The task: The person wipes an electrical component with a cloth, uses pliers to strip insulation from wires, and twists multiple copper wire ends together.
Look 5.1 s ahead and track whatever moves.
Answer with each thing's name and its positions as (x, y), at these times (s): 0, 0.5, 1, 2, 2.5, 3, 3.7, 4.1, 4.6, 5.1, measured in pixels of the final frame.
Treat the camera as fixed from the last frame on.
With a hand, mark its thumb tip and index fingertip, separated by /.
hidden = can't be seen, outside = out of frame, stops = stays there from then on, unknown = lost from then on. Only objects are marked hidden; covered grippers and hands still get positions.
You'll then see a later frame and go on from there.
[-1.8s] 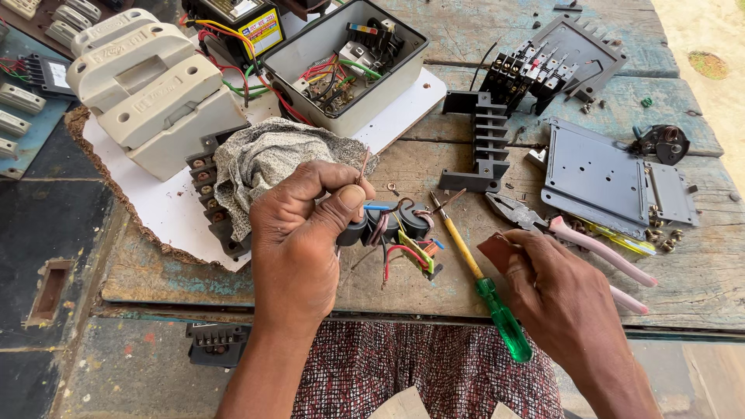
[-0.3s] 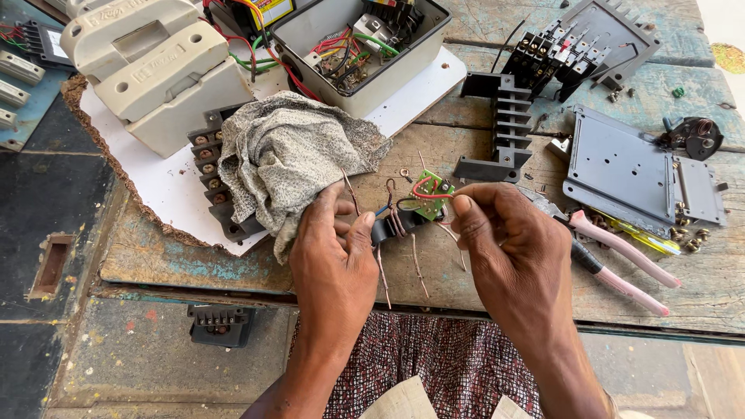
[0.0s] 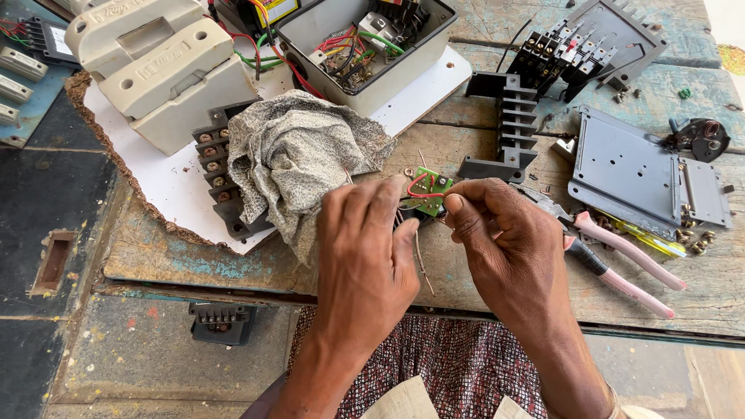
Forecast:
black coil assembly with copper leads and green circuit board: (410, 212) (409, 211) (407, 212) (412, 209) (407, 207) (401, 221) (406, 204) (419, 186) stops
grey speckled cloth: (300, 157) (300, 157) (300, 157) (300, 157) (300, 157) (296, 144) (658, 304) (454, 341) (409, 308) (419, 283)
left hand: (411, 225)/(397, 181) (390, 201)/(394, 187) (386, 210)/(391, 203) (399, 200)/(400, 182) (373, 201)/(379, 165) (298, 184)/(300, 154) (377, 243)/(404, 220) (412, 257)/(426, 245) (407, 239)/(414, 240) (406, 230)/(416, 232)
right hand: (448, 203)/(448, 194) (466, 207)/(460, 184) (430, 228)/(440, 193) (508, 218)/(511, 192) (529, 228)/(531, 199) (474, 214)/(479, 179) (646, 211)/(641, 183) (453, 269)/(482, 263) (440, 269)/(457, 277) (439, 283)/(457, 278)

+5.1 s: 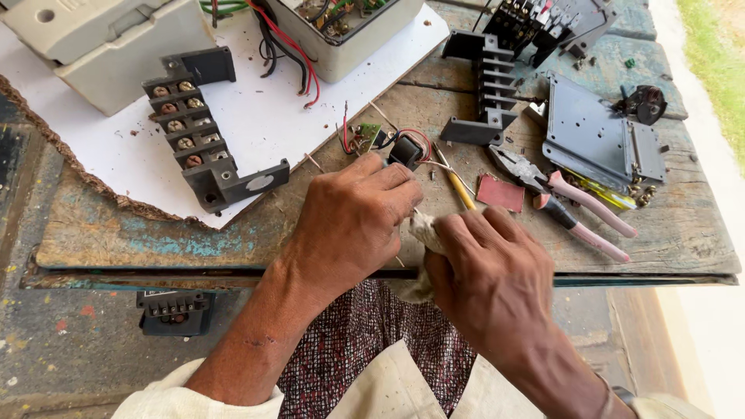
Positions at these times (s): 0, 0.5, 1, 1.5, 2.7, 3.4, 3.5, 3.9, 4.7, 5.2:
black coil assembly with copper leads and green circuit board: (396, 156) (392, 151) (394, 151) (424, 175) (381, 163) (381, 156) (387, 147) (386, 153) (394, 156) (395, 151)
grey speckled cloth: (424, 250) (400, 273) (431, 278) (433, 304) (411, 298) (440, 312) (443, 299) (383, 272) (384, 277) (407, 257)
left hand: (397, 200)/(409, 201) (396, 204)/(407, 197) (390, 200)/(406, 203) (422, 214)/(428, 223) (374, 224)/(392, 228) (367, 221)/(388, 218) (375, 221)/(404, 193) (371, 215)/(392, 200) (375, 214)/(387, 212) (382, 223)/(394, 190)
right hand: (432, 252)/(451, 246) (424, 228)/(439, 219) (456, 227)/(476, 217) (454, 258)/(470, 265) (429, 263)/(440, 263) (465, 271)/(467, 265) (480, 251)/(472, 229) (388, 224)/(412, 190) (407, 258)/(413, 242) (402, 188)/(419, 166)

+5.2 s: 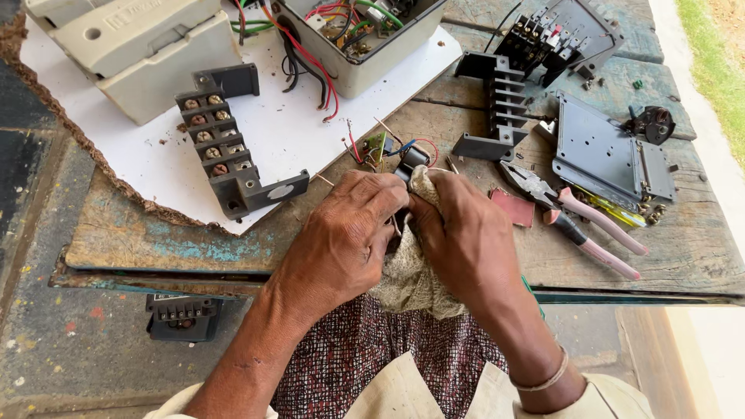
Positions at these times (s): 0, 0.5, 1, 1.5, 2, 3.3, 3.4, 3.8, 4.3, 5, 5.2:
black coil assembly with copper leads and green circuit board: (404, 163) (408, 173) (407, 176) (422, 175) (435, 173) (420, 151) stops
grey speckled cloth: (414, 265) (433, 270) (470, 311) (486, 282) (448, 286) (441, 266) (452, 262) (513, 266) (445, 262) (466, 256) (445, 275)
left hand: (391, 231)/(404, 200) (392, 228)/(411, 201) (387, 229)/(405, 200) (425, 187)/(443, 169) (427, 178)/(430, 158) (438, 176)/(444, 166) (435, 180)/(445, 169) (434, 178)/(444, 172) (426, 178)/(441, 178) (428, 179)/(440, 171) (428, 176)/(442, 169)
right hand: (411, 198)/(427, 178) (433, 208)/(447, 190) (488, 252)/(481, 244) (508, 205)/(523, 187) (443, 192)/(449, 187) (467, 193)/(467, 198) (460, 192)/(454, 206) (557, 170)/(532, 176) (472, 200)/(476, 208) (500, 190)/(492, 177) (458, 185)/(460, 182)

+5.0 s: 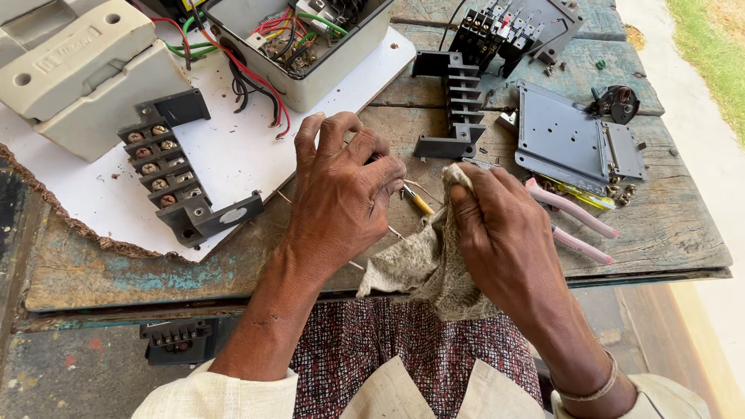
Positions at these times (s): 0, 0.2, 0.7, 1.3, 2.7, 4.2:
black coil assembly with copper leads and green circuit board: (372, 161) (373, 161) (375, 161) (376, 162) (369, 222) (355, 222)
grey speckled cloth: (431, 262) (413, 283) (431, 297) (481, 314) (519, 287) (392, 308)
green-handled screwdriver with yellow shaft: (424, 207) (430, 212) (442, 222) (454, 232) (462, 200) (462, 200)
left hand: (389, 186)/(399, 177) (388, 184)/(401, 176) (393, 182)/(402, 177) (397, 189)/(404, 185) (349, 245)/(355, 207) (371, 275)/(367, 250)
right hand: (457, 193)/(452, 179) (416, 191)/(422, 187) (421, 193)/(427, 183) (461, 250)/(472, 224) (579, 217)/(588, 180) (399, 286)/(396, 254)

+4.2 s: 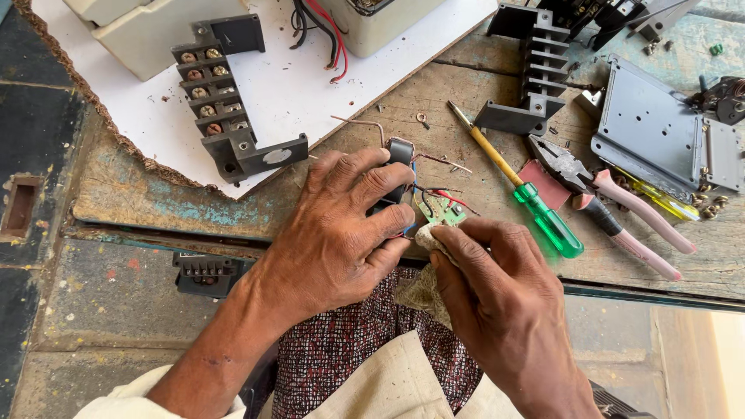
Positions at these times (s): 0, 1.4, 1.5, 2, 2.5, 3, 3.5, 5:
black coil assembly with copper leads and green circuit board: (398, 189) (404, 182) (403, 179) (403, 181) (403, 179) (401, 178) (402, 185) (417, 214)
grey speckled cloth: (425, 285) (405, 338) (405, 338) (410, 341) (415, 324) (410, 324) (515, 332) (473, 277)
left hand: (406, 247)/(407, 221) (397, 245)/(407, 237) (401, 248)/(411, 238) (400, 247)/(414, 235) (396, 244)/(408, 237) (392, 244)/(407, 230) (384, 252)/(397, 236) (434, 172)/(447, 178)
right hand: (435, 263)/(439, 229) (415, 250)/(421, 256) (415, 255)/(423, 261) (424, 264)/(426, 259) (425, 279)/(419, 256) (413, 273)/(412, 256) (557, 240)/(549, 223) (472, 188)/(472, 183)

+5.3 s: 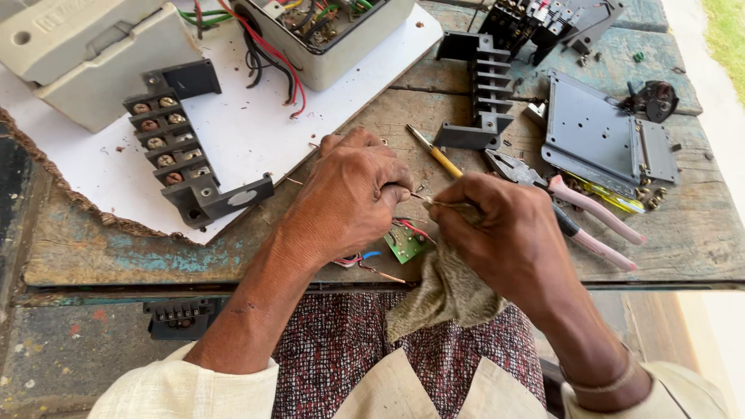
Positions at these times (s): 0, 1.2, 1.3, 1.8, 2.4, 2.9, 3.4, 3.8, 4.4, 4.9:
black coil assembly with copper leads and green circuit board: (384, 230) (383, 229) (383, 227) (383, 229) (382, 230) (376, 231) (373, 198) (364, 201) stops
grey speckled cloth: (445, 289) (453, 295) (452, 293) (434, 297) (440, 294) (533, 265) (474, 230) (422, 278) (422, 275) (421, 282)
left hand: (397, 188)/(408, 190) (397, 191)/(406, 193) (394, 188)/(406, 192) (394, 192)/(400, 201) (393, 194)/(406, 198) (386, 194)/(398, 190) (375, 199)/(370, 159) (375, 204)/(369, 159) (374, 209)/(376, 166) (375, 211)/(373, 168)
right hand: (440, 210)/(441, 202) (427, 215)/(436, 210) (417, 212)/(429, 205) (426, 204)/(430, 218) (427, 207)/(429, 208) (584, 167)/(542, 168) (492, 153)/(508, 124) (401, 195)/(409, 174) (414, 214)/(422, 190) (394, 198)/(404, 163)

